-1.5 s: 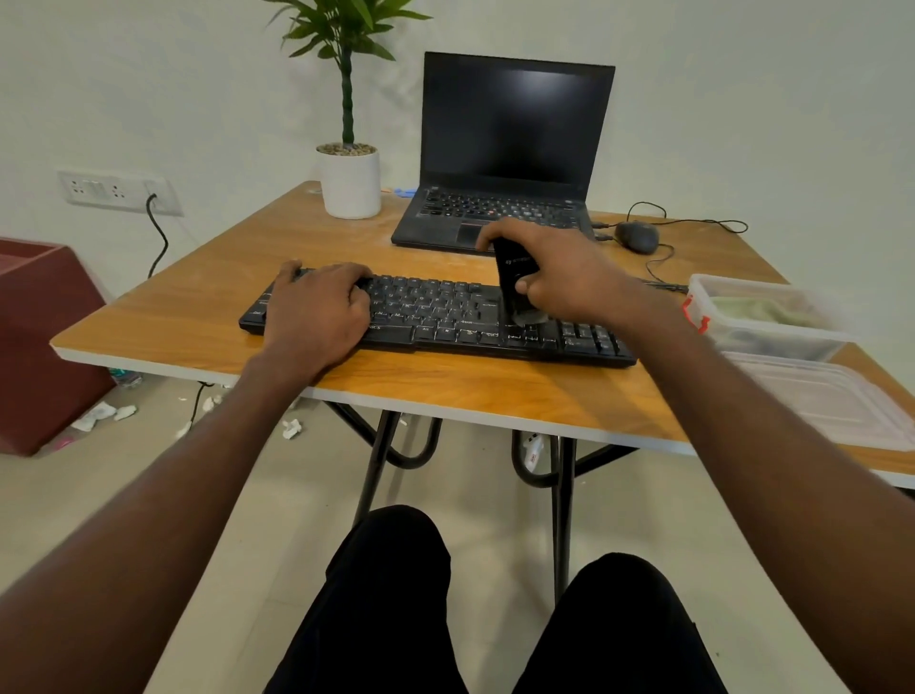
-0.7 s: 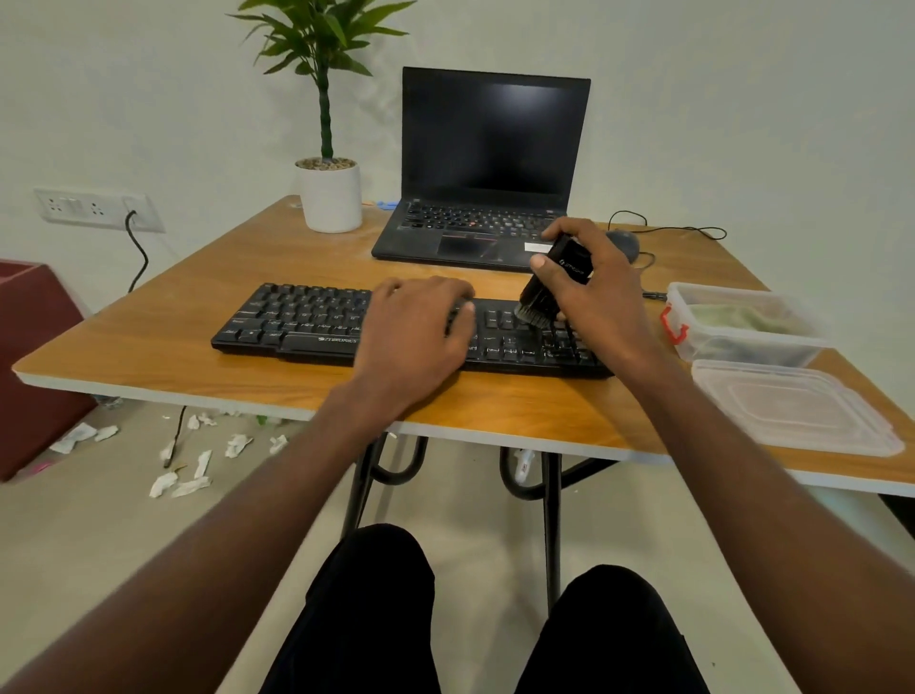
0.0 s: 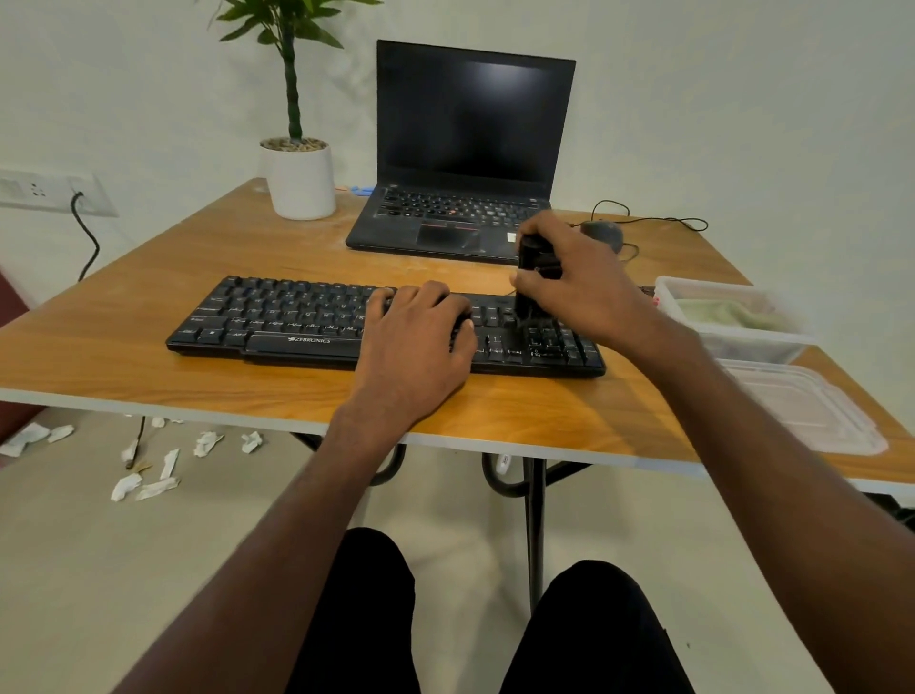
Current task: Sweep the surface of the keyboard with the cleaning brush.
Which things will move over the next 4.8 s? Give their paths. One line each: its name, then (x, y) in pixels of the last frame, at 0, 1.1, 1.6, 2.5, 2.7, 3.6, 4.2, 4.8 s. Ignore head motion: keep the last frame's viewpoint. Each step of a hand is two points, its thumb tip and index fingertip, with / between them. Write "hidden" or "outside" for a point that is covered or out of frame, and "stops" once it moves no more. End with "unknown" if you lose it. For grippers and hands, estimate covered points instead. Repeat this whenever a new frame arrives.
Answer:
black cleaning brush: (533, 276) (523, 269) (578, 278) (584, 272) (594, 284) (576, 265) (601, 314) (635, 286)
right hand: (519, 273)/(523, 237) (498, 272)/(505, 234) (554, 263)/(560, 236) (563, 267)/(572, 237) (571, 275)/(578, 247) (555, 257)/(569, 231) (578, 302)/(579, 277) (614, 269)/(637, 243)

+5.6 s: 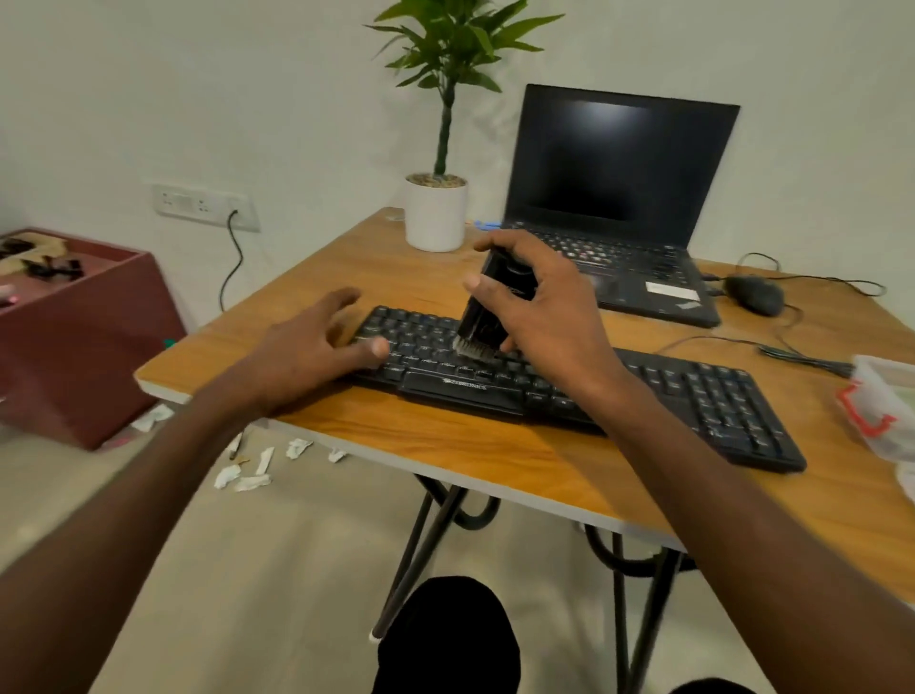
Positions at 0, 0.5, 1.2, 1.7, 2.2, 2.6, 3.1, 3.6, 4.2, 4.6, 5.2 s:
black cleaning brush: (493, 302) (371, 283) (381, 296) (370, 301) (382, 302) (385, 298) (410, 295) (433, 314) (414, 306) (445, 305) (510, 330)
left hand: (392, 344)/(364, 292) (398, 389)/(373, 286) stops
right hand: (474, 273)/(479, 238) (354, 250)/(357, 225) (345, 280)/(331, 250) (337, 281)/(324, 256) (349, 283)/(329, 265) (365, 287)/(345, 267) (393, 270)/(378, 257) (403, 284)/(389, 273) (386, 287)/(368, 275) (424, 295)/(406, 277) (488, 312)/(464, 298)

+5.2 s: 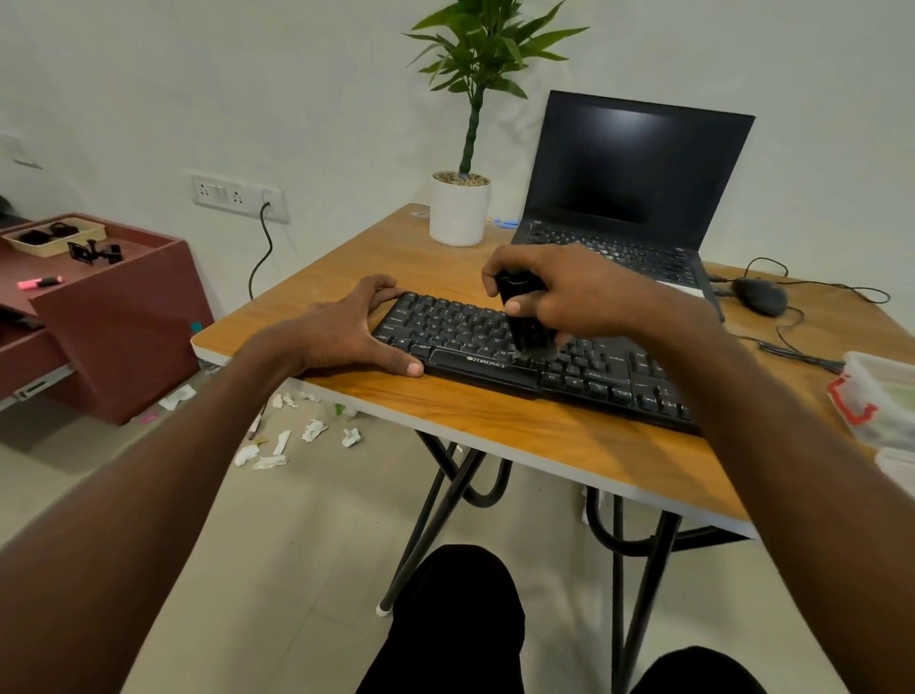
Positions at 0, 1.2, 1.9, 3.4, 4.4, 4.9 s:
black cleaning brush: (526, 312) (541, 302) (615, 328) (691, 344) (689, 341) (673, 349)
left hand: (421, 367)/(401, 282) (439, 307)/(450, 303) (437, 307)/(449, 300) (580, 343)/(567, 333) (587, 348)/(571, 340) (585, 348)/(570, 342)
right hand: (507, 295)/(487, 282) (528, 286)/(511, 265) (598, 314)/(577, 295) (674, 362)/(706, 291) (688, 366)/(698, 293) (690, 378)/(688, 298)

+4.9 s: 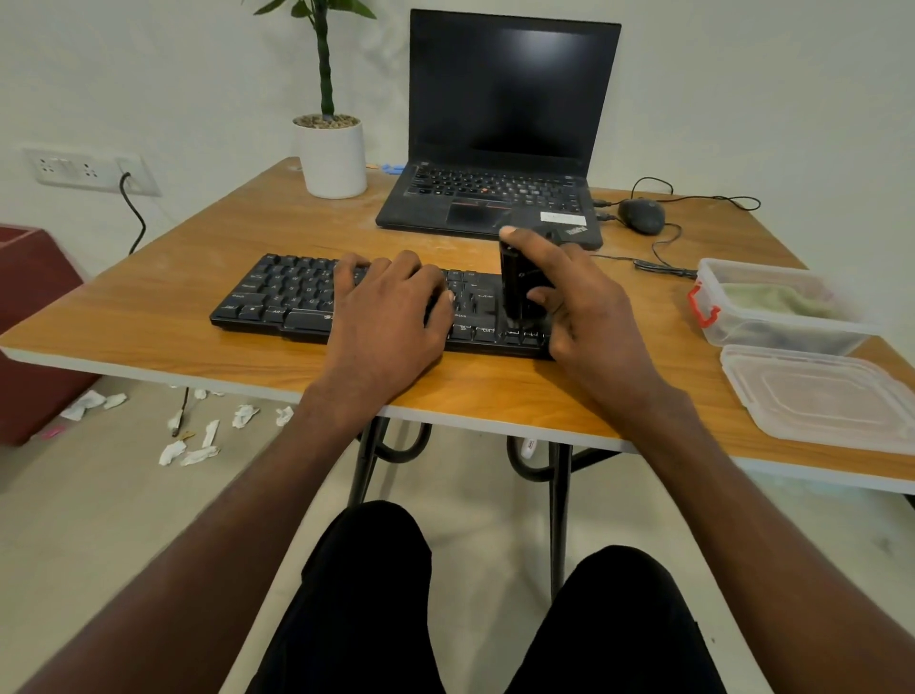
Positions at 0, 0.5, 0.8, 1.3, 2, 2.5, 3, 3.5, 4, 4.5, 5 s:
black cleaning brush: (523, 278) (554, 255) (555, 261) (613, 255) (638, 262) (650, 262) (615, 272) (598, 272) (634, 266) (635, 268) (599, 272)
left hand: (444, 289)/(435, 284) (443, 288)/(434, 285) (446, 286)/(434, 286) (535, 310)/(525, 296) (528, 309)/(517, 296) (530, 309)/(518, 296) (518, 304)/(510, 293) stops
right hand: (546, 304)/(526, 222) (544, 275)/(561, 201) (549, 277)/(566, 204) (615, 268)/(631, 198) (637, 274)/(641, 208) (621, 259)/(654, 215) (590, 271)/(618, 227) (580, 275)/(600, 228) (622, 258)/(637, 216) (625, 256)/(640, 221) (584, 269)/(598, 228)

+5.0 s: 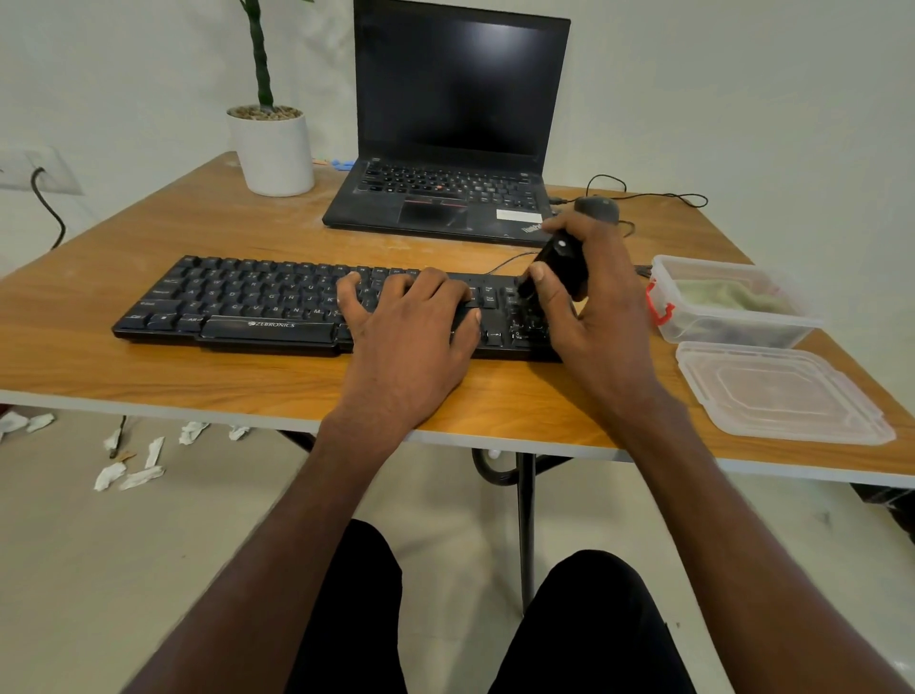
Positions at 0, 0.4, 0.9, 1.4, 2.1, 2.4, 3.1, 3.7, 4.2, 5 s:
black cleaning brush: (555, 272) (567, 258) (521, 238) (563, 251) (572, 242) (472, 273) (138, 230) (128, 250) (187, 259) (179, 258)
left hand: (471, 306)/(462, 292) (472, 305)/(463, 293) (471, 304)/(462, 293) (472, 305)/(461, 294) (474, 304)/(465, 293) (312, 288)/(316, 274) (179, 358)/(177, 240) (177, 355)/(164, 230) (174, 355)/(161, 226) (177, 355)/(173, 242)
right hand: (539, 269)/(552, 226) (560, 243)/(573, 206) (518, 222)/(527, 187) (540, 237)/(546, 202) (568, 213)/(581, 185) (483, 229)/(484, 193) (113, 241)/(96, 165) (128, 270)/(60, 193) (177, 274)/(107, 210) (170, 272)/(109, 210)

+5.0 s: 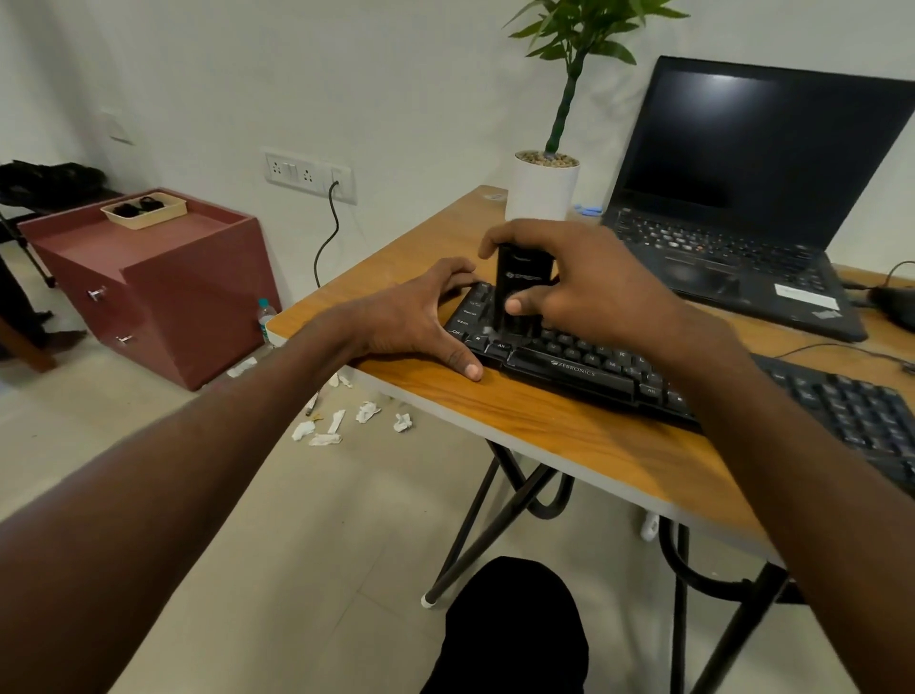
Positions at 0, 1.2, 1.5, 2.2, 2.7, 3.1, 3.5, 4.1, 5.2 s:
black cleaning brush: (520, 293) (575, 303) (545, 304) (542, 310) (605, 323) (598, 308) (685, 341) (671, 327) (801, 368)
left hand: (478, 373)/(477, 269) (477, 375)/(483, 274) (479, 375)/(484, 272) (477, 372)/(480, 274) (479, 377)/(483, 275) (512, 337)/(493, 276) (541, 323)/(538, 301) stops
right hand: (508, 304)/(483, 244) (564, 308)/(532, 246) (546, 320)/(507, 258) (545, 319)/(496, 272) (606, 323)/(567, 268) (588, 304)/(568, 238) (680, 345)/(625, 285) (676, 344)/(642, 260) (802, 385)/(789, 286)

